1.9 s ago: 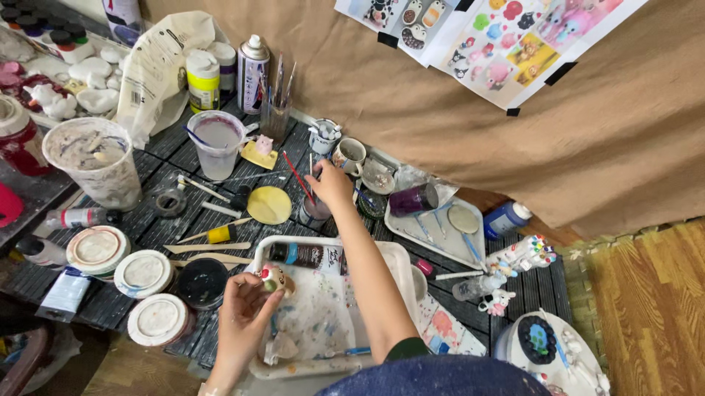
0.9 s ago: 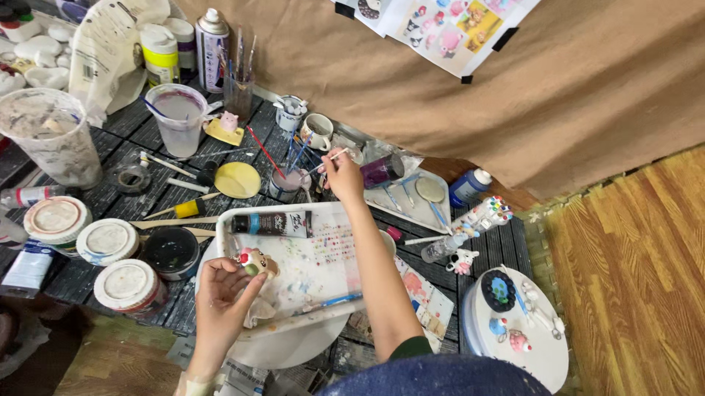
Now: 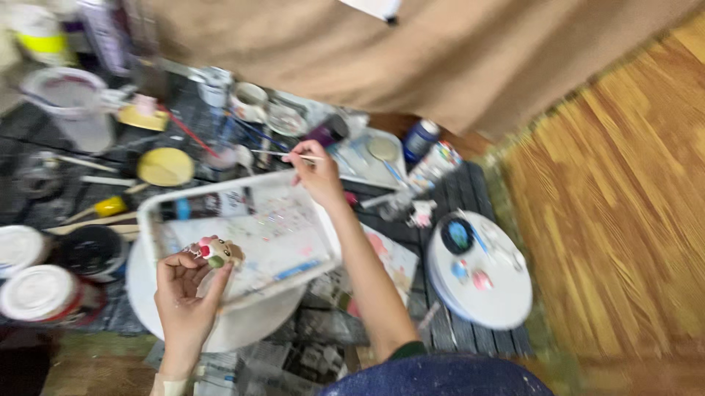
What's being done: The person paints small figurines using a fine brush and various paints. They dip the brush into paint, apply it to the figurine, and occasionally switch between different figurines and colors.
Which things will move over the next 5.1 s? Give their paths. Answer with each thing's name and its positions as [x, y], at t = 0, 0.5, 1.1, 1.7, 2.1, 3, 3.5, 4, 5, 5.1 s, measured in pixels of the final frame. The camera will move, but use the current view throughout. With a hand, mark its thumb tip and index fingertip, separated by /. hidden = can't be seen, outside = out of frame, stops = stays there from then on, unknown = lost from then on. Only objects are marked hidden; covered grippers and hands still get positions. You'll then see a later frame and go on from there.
small painted figurine keychain: [220, 253] [191, 260] [199, 259] [192, 260] [194, 261] [338, 255] [331, 259] [292, 239] [297, 244] [297, 244]
fine white-handled paintbrush: [286, 155] [233, 141] [258, 130] [252, 135] [276, 139] [434, 283] [427, 264] [429, 270] [369, 285] [362, 282]
left hand: [225, 272]/[197, 264] [202, 273]/[177, 275] [210, 272]/[183, 270] [204, 273]/[177, 273] [204, 274]/[171, 273] [336, 268]/[322, 252] [326, 274]/[311, 259] [293, 253]/[276, 241] [298, 261]/[279, 249] [297, 261]/[278, 248]
right hand: [293, 156]/[294, 155] [227, 146]/[237, 146] [256, 127]/[259, 128] [250, 135]/[254, 132] [272, 142]/[276, 139] [425, 279]/[429, 279] [421, 262]/[425, 263] [424, 266]/[429, 268] [355, 276]/[355, 273] [349, 276]/[352, 273]

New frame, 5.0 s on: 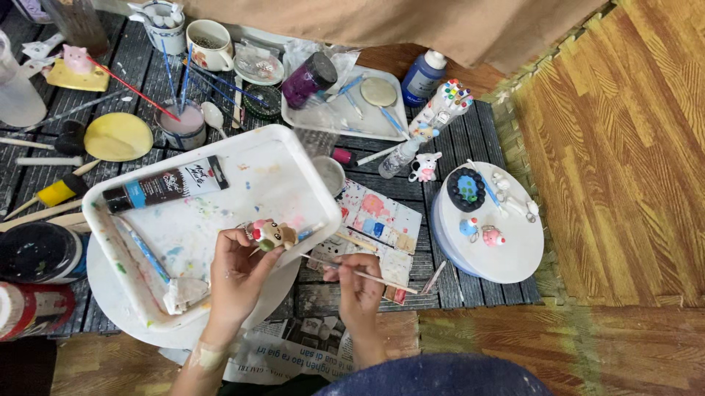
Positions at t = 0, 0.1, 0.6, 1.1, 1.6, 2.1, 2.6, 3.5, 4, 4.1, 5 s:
small painted figurine keychain: [272, 234] [272, 234] [271, 235] [271, 235] [269, 235] [271, 237] [246, 238] [251, 230] [257, 236] [258, 237] [304, 236]
fine white-handled paintbrush: [359, 274] [351, 271] [349, 270] [348, 270] [347, 269] [356, 274] [363, 266] [309, 283] [290, 254] [285, 251] [322, 208]
large paint-stained white tray: [211, 222] [211, 222] [211, 222] [211, 222] [211, 222] [211, 222] [233, 228] [214, 230] stops
left hand: [276, 253]/[251, 243] [275, 254]/[250, 243] [274, 254]/[249, 244] [275, 254]/[250, 244] [273, 255]/[248, 245] [274, 255]/[250, 245] [237, 258]/[223, 229] [220, 241]/[212, 199] [231, 253]/[214, 210] [232, 255]/[215, 211] [260, 248]/[261, 209]
right hand: [342, 265]/[342, 261] [336, 265]/[339, 261] [336, 264]/[339, 259] [333, 263]/[335, 258] [333, 263]/[336, 258] [337, 267]/[338, 264] [349, 256]/[350, 246] [261, 272]/[293, 237] [251, 257]/[274, 221] [250, 256]/[270, 219] [324, 241]/[294, 203]

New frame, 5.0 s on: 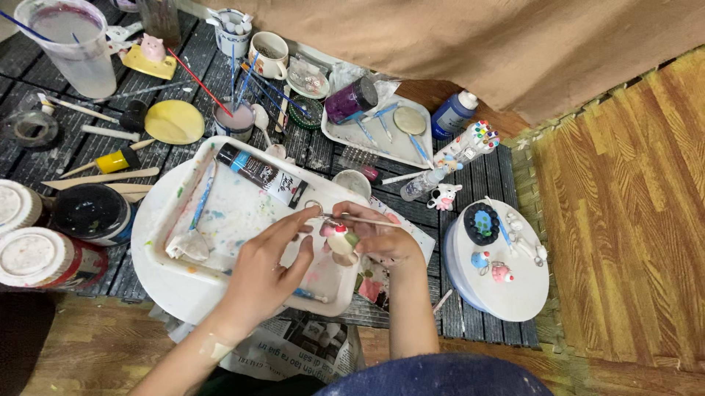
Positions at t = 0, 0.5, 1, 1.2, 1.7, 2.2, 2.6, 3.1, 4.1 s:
small painted figurine keychain: [340, 243] [334, 242] [336, 249] [336, 251] [317, 243] stops
fine white-handled paintbrush: [361, 220] [358, 220] [355, 225] [358, 226] [379, 232] [355, 263] [355, 262] [360, 261] [348, 261]
left hand: [308, 245]/[315, 210] [334, 284]/[317, 207] [337, 271]/[330, 218] [337, 274]/[334, 224] [317, 265]/[315, 218] stops
right hand: [360, 251]/[335, 212] [358, 241]/[318, 211] [358, 245]/[321, 218] [357, 249]/[319, 219] [390, 234]/[378, 229] [350, 261]/[356, 258] [351, 259]/[355, 256] [360, 259]/[363, 256] [339, 255]/[345, 252]

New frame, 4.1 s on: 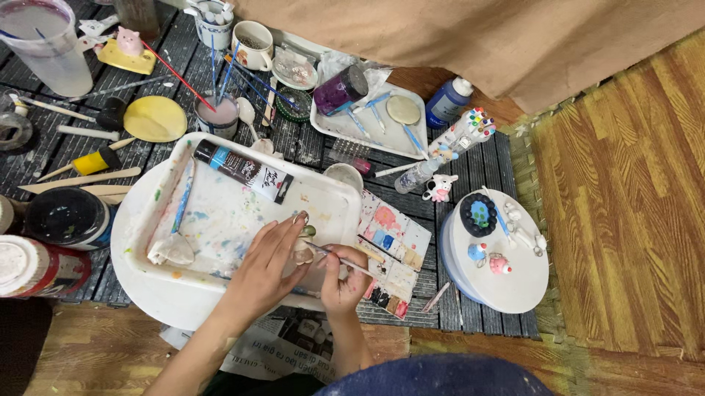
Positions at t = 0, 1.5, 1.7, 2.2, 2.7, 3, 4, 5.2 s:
small painted figurine keychain: [303, 246] [309, 251] [316, 246] [324, 241] [326, 237] [323, 241] [327, 235] [331, 242]
fine white-handled paintbrush: [339, 260] [361, 233] [387, 245] [393, 245] [390, 236] [384, 236] [389, 237] [394, 243]
large paint-stained white tray: [247, 221] [247, 221] [247, 221] [245, 237] stops
left hand: [307, 265]/[300, 218] [311, 271]/[306, 241] [303, 265]/[302, 226] [295, 270]/[289, 223] [297, 270]/[297, 232] [304, 262]/[298, 219] [311, 245]/[298, 213] [317, 255]/[315, 216]
right hand: [330, 254]/[336, 251] [322, 228]/[342, 229] [336, 230]/[359, 233] [344, 226]/[367, 229] [343, 222]/[364, 223] [338, 224]/[361, 224] [344, 225]/[367, 227] [350, 230]/[372, 233]

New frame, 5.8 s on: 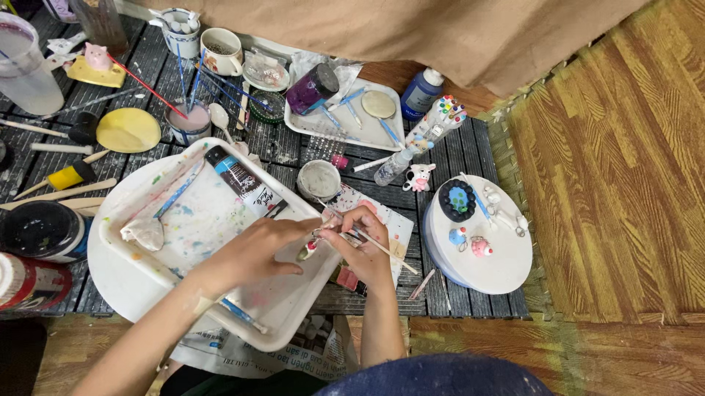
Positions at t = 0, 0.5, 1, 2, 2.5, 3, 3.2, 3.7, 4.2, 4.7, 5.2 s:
small painted figurine keychain: [308, 249] [322, 243] [324, 242] [343, 231] [338, 236] [239, 218] stops
fine white-handled paintbrush: [370, 239] [374, 241] [382, 242] [400, 236] [392, 234] [351, 161] [343, 143] [326, 164] [268, 242] [298, 258] [317, 237]
large paint-stained white tray: [218, 242] [218, 242] [218, 242] [218, 242] [218, 242] [214, 245] [218, 252] [213, 233] [221, 235] [226, 235] [225, 223]
black paint tube with blue band: [245, 184] [245, 184] [245, 184] [245, 184] [245, 184] [245, 184] [245, 184] [245, 184] [191, 169] [208, 192] [189, 195]
left hand: [297, 276]/[320, 221] [301, 271]/[330, 225] [308, 270]/[330, 230] [335, 254]/[336, 219] [330, 262]/[335, 213] [214, 275]/[207, 245] [211, 274]/[202, 248] [208, 233]/[203, 203] [184, 189]/[167, 153] [194, 212]/[179, 182] [180, 247]/[156, 216]
right hand: [325, 233]/[347, 232] [332, 236]/[350, 234] [335, 236]/[355, 235] [369, 219]/[382, 219] [367, 219]/[376, 215] [338, 154]/[351, 151] [332, 147]/[350, 135] [315, 127]/[331, 133] [255, 235]/[253, 234] [270, 240]/[286, 243] [296, 224]/[307, 224]

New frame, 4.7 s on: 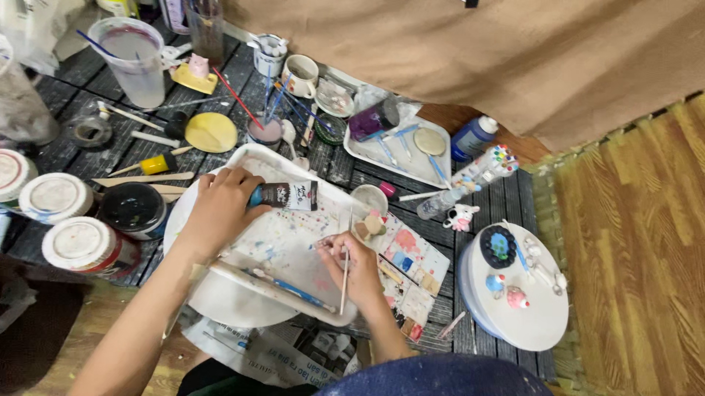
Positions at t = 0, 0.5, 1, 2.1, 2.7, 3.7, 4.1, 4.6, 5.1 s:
fine white-handled paintbrush: [346, 270] [367, 254] [393, 265] [305, 132] stops
large paint-stained white tray: [286, 236] [293, 224] [282, 221] [289, 229] [291, 226] [291, 226] [291, 226] [291, 226] [285, 221]
black paint tube with blue band: [281, 196] [273, 194] [266, 201] stops
left hand: [266, 211]/[260, 183] [255, 237]/[243, 206] [250, 253]/[238, 229] [241, 253]/[243, 244] [330, 279]/[338, 261] [390, 303]/[394, 295] [420, 292]/[421, 282] [349, 303]/[365, 292] [214, 280]/[219, 263]
right hand: [324, 248]/[339, 253] [350, 238]/[360, 240] [404, 258]/[395, 256] [353, 185]/[359, 165] [350, 275]/[346, 238] [484, 328]/[461, 322] [510, 327]/[502, 330] [423, 288]/[422, 288] [363, 261]/[366, 257]

